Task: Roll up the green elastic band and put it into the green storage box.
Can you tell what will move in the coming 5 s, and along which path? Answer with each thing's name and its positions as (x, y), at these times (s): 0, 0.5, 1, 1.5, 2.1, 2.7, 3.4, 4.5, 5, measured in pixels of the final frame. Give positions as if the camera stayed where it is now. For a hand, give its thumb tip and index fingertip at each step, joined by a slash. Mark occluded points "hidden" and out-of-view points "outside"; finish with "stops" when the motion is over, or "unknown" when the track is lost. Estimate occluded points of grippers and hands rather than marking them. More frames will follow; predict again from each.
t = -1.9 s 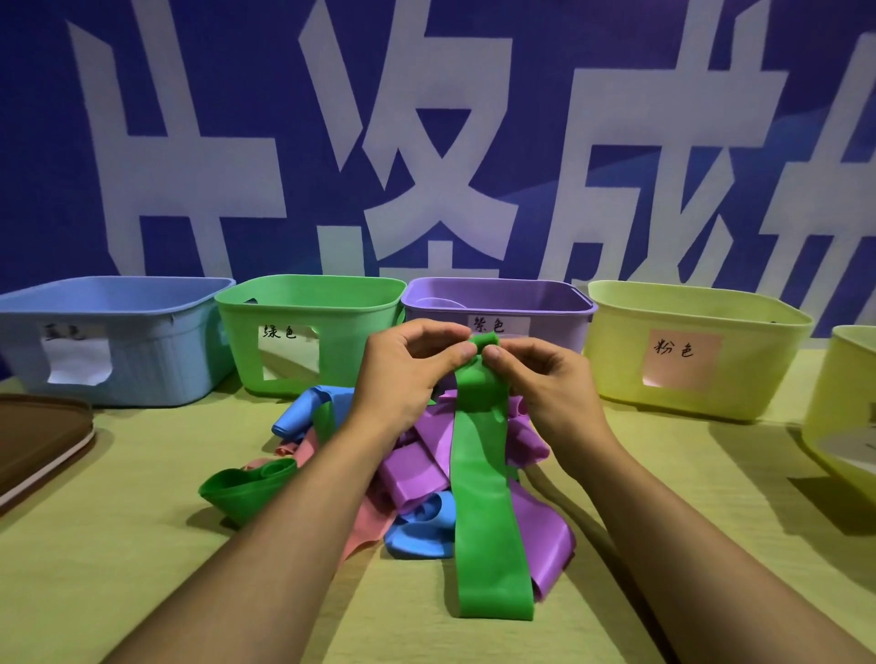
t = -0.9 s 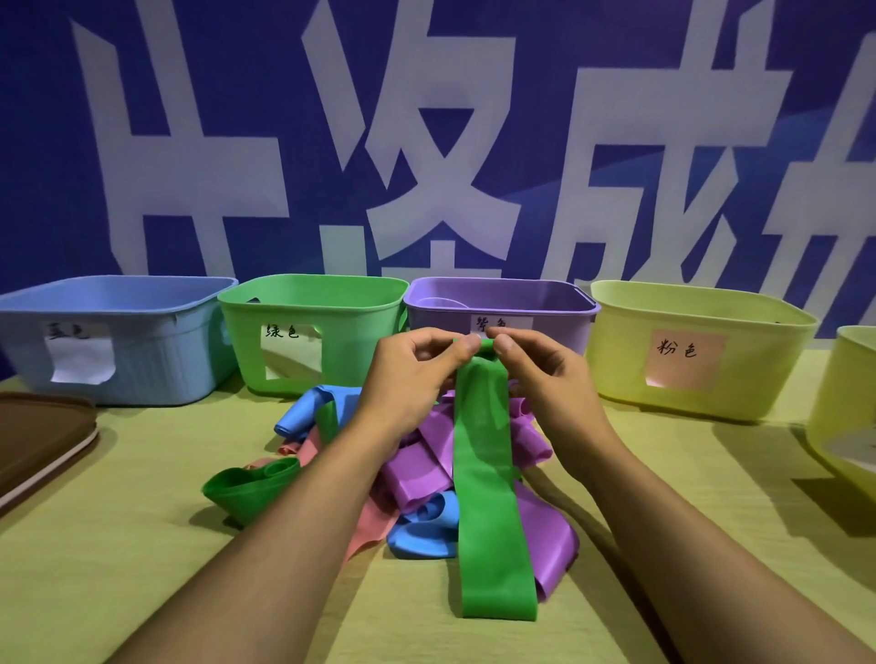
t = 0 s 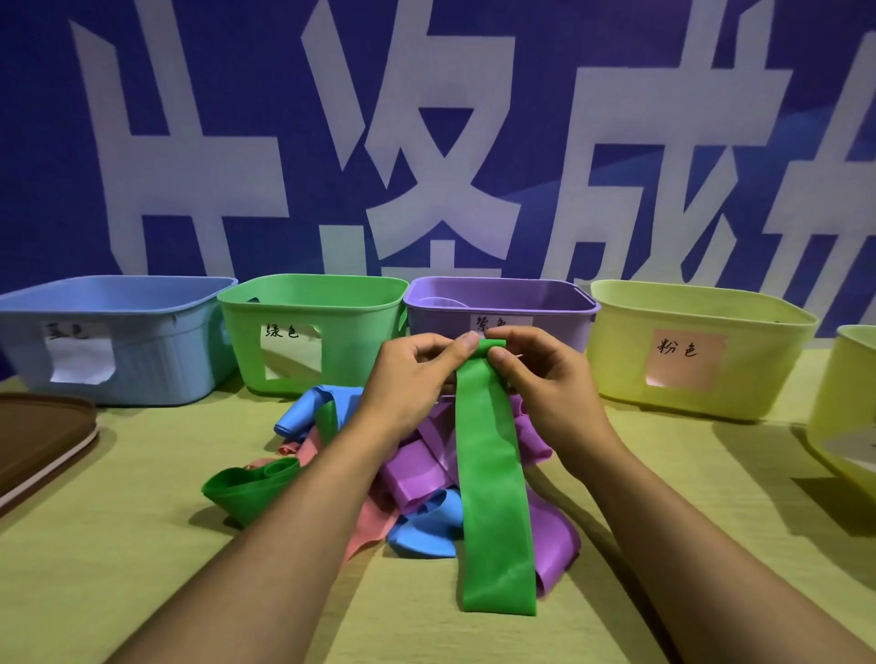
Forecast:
green elastic band: (493, 476) (495, 468) (494, 458) (495, 454) (492, 442) (491, 433) (492, 410) (492, 401) (489, 386)
left hand: (472, 338)/(474, 355) (477, 356)/(476, 344) (472, 332)/(481, 364) (477, 346)/(481, 358) (472, 334)/(480, 358) (477, 349)/(477, 343) (487, 353)/(479, 330) (484, 359)/(481, 340) (476, 335)/(478, 366)
right hand: (495, 354)/(487, 335) (497, 342)/(489, 354) (494, 351)/(485, 341) (500, 336)/(483, 354) (493, 354)/(485, 342) (502, 330)/(477, 358) (498, 347)/(489, 345) (502, 334)/(487, 354) (500, 346)/(486, 338)

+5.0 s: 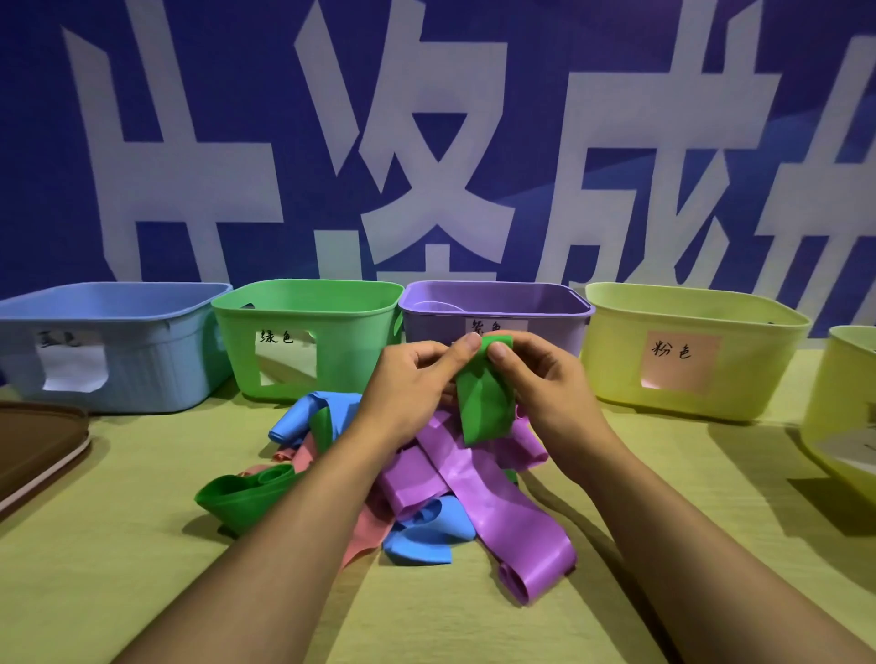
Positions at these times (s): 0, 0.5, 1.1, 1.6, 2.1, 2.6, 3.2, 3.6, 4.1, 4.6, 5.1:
green elastic band: (485, 390) (481, 387) (484, 380) (478, 379) (484, 378) (476, 365) (478, 358) (475, 356) (477, 330) (456, 337) (381, 267)
left hand: (471, 339)/(473, 370) (473, 350)/(474, 357) (476, 367)/(469, 348) (471, 347)/(476, 363) (481, 369)/(476, 355) (471, 344)/(473, 361) (476, 378)/(471, 350) (467, 370)/(463, 346) (485, 341)/(474, 329) (454, 346)/(454, 341) (391, 259)/(378, 263)
right hand: (495, 350)/(481, 342) (502, 332)/(478, 351) (495, 352)/(481, 355) (489, 353)/(476, 352) (493, 340)/(481, 370) (486, 359)/(475, 361) (486, 361)/(480, 355) (481, 369)/(478, 351) (494, 347)/(490, 331) (472, 351)/(473, 344) (463, 365)/(460, 355)

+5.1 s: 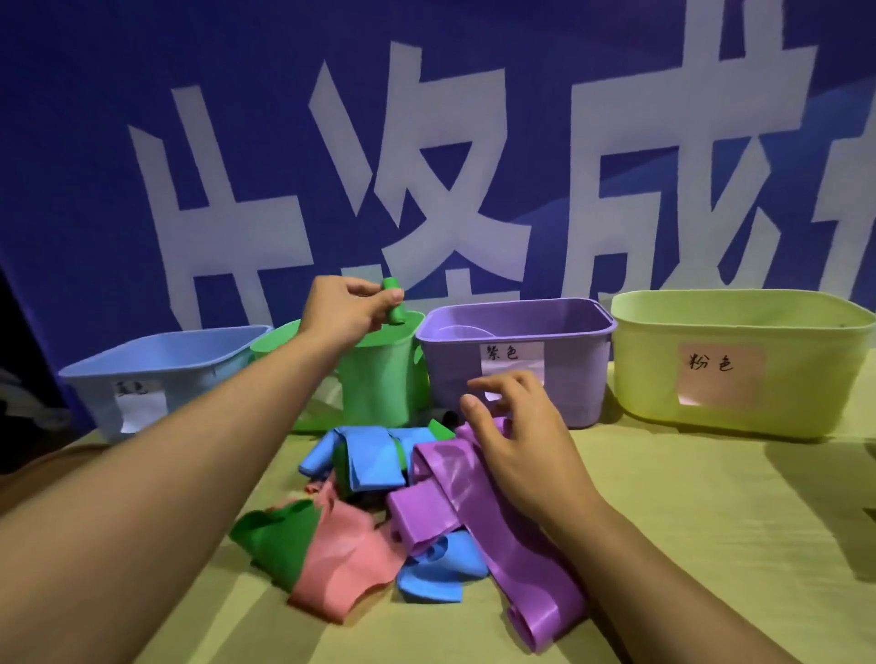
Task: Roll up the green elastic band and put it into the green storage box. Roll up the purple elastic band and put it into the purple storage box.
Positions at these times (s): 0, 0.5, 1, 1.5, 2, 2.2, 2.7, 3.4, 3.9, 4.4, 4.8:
purple elastic band: (500, 541) (500, 541) (500, 541) (513, 547) (514, 449) (486, 416) (459, 338) (448, 331) (428, 358) (492, 491) (501, 507)
left hand: (401, 293)/(391, 297) (398, 314)/(379, 323) (431, 425)/(427, 418) (477, 514)/(484, 500) (509, 454)/(508, 377) (489, 357)/(488, 334) (458, 217)/(446, 194) (396, 81)/(395, 33) (391, 111)/(381, 64) (470, 309)/(467, 277) (488, 380)/(490, 351)
right hand: (468, 395)/(469, 384) (459, 397)/(459, 391) (462, 414)/(470, 428) (533, 629)/(535, 583) (509, 396)/(489, 416) (507, 334)/(487, 359) (462, 319)/(469, 284) (450, 250)/(447, 248) (428, 453)/(425, 442) (487, 545)/(498, 556) (532, 374)/(521, 370)

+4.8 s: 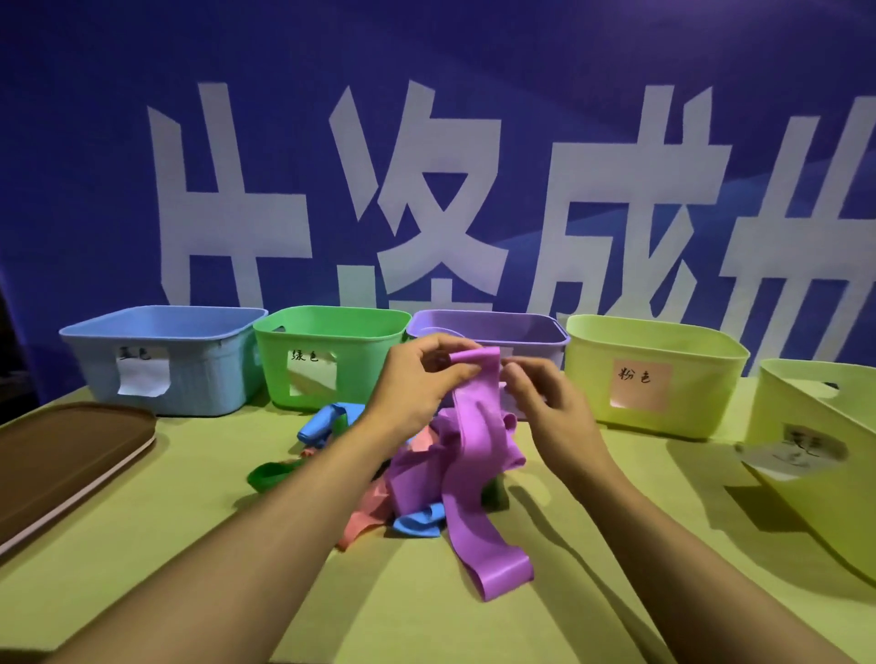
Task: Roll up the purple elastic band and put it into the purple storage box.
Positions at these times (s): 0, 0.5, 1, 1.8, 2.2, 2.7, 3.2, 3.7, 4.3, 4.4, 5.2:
left hand: (474, 371)/(479, 349) (457, 367)/(459, 347) (496, 403)/(498, 381) (469, 357)/(469, 351) (458, 349)/(458, 351) (466, 363)/(461, 353) (471, 364)/(467, 358) (466, 368)/(467, 358) (474, 388)/(472, 368) (472, 386)/(471, 367) (463, 364)/(465, 361)
right hand: (509, 369)/(499, 366) (477, 365)/(470, 355) (513, 343)/(509, 336) (485, 362)/(481, 353) (473, 367)/(468, 354) (481, 360)/(474, 355) (480, 363)/(478, 347) (487, 355)/(477, 358) stops

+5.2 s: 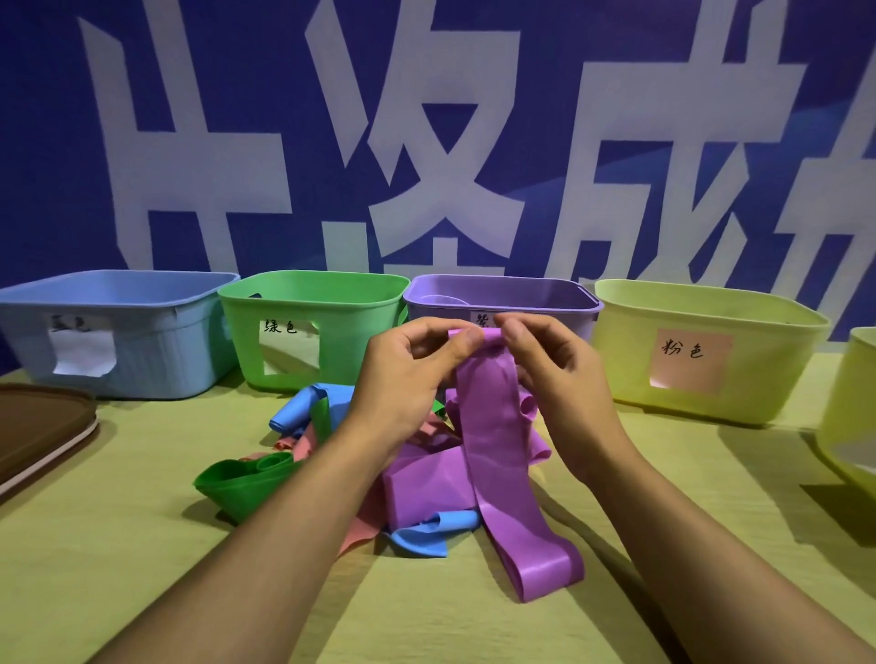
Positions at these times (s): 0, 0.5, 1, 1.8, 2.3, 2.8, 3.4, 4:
purple elastic band: (498, 463) (498, 461) (489, 449) (502, 447) (493, 430) (474, 415) (510, 418) (470, 399)
left hand: (476, 334)/(478, 330) (486, 357)/(484, 333) (478, 324)/(484, 355) (487, 358)/(485, 344) (485, 324)/(488, 342) (477, 315)/(491, 340) (501, 351)/(502, 362) (473, 306)/(503, 362)
right hand: (510, 328)/(494, 325) (500, 334)/(490, 350) (492, 350)/(485, 332) (515, 315)/(495, 373) (495, 339)/(480, 353) (497, 338)/(477, 336) (509, 320)/(488, 363) (478, 354)/(480, 352)

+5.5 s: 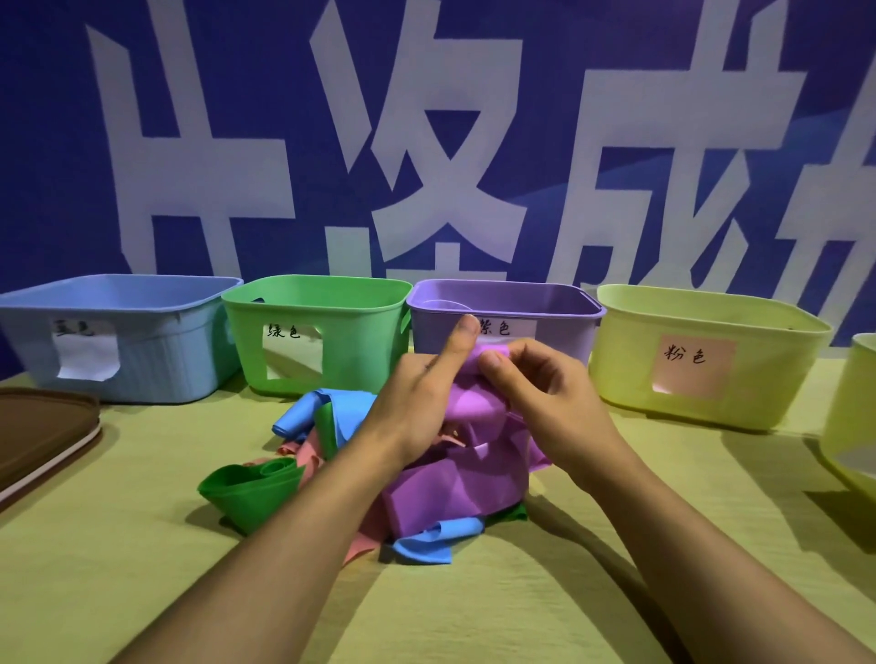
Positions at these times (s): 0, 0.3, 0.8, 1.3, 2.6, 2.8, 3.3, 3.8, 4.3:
purple elastic band: (475, 387) (487, 373) (493, 383) (476, 382) (484, 332) (476, 333) (463, 320) (500, 301) hidden
left hand: (476, 318)/(499, 388) (481, 322)/(496, 393) (508, 363)/(508, 386) (482, 326)/(506, 402) (482, 339)/(477, 338) (469, 339)/(468, 332) (457, 317)/(464, 310) (512, 303)/(491, 309) (504, 276)/(496, 277)
right hand: (485, 361)/(478, 374) (511, 331)/(486, 381) (516, 330)/(499, 403) (490, 348)/(470, 383) (495, 355)/(481, 348) (480, 366)/(477, 354) (504, 361)/(510, 339) (522, 357)/(529, 345) (522, 355)/(526, 347)

